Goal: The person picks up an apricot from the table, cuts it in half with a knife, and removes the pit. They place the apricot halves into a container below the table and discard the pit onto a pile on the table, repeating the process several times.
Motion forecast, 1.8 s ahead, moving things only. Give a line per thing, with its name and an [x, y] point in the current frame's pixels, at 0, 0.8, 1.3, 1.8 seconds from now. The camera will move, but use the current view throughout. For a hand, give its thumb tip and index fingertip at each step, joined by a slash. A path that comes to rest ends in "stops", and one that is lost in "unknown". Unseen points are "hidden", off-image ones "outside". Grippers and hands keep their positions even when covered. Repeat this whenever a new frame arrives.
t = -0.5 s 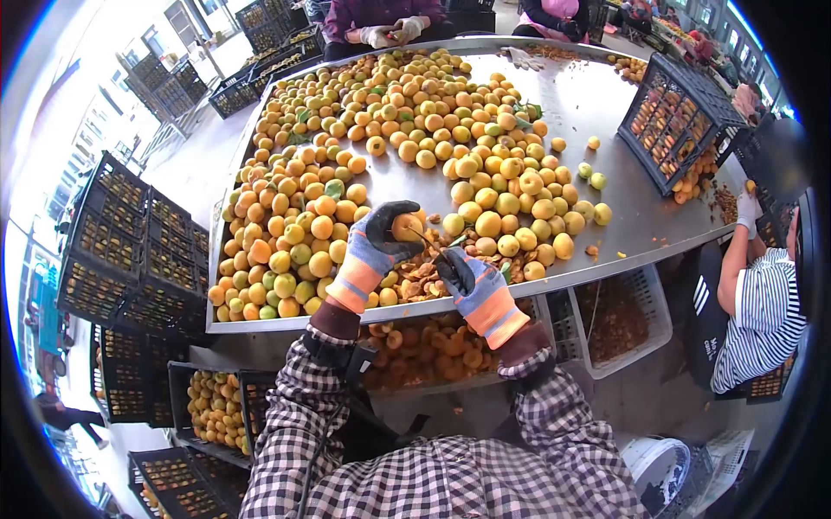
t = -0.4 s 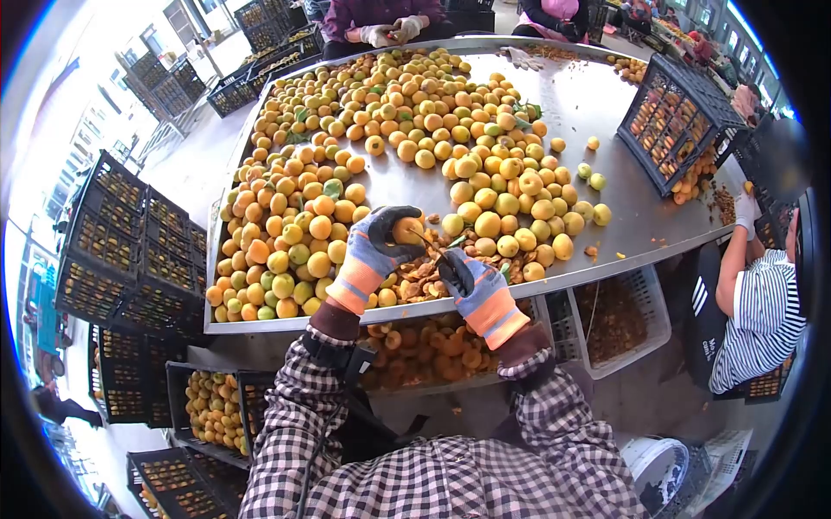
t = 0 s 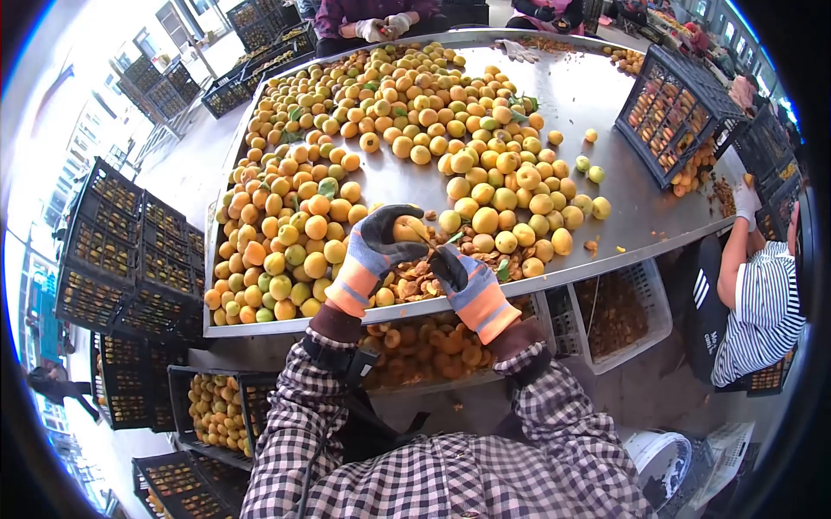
left hand: [424, 254]/[415, 213] [419, 250]/[429, 225] [421, 258]/[422, 226] [428, 249]/[418, 218]
right hand: [438, 274]/[441, 249] [429, 283]/[429, 261] [425, 272]/[425, 264] [426, 266]/[428, 257]

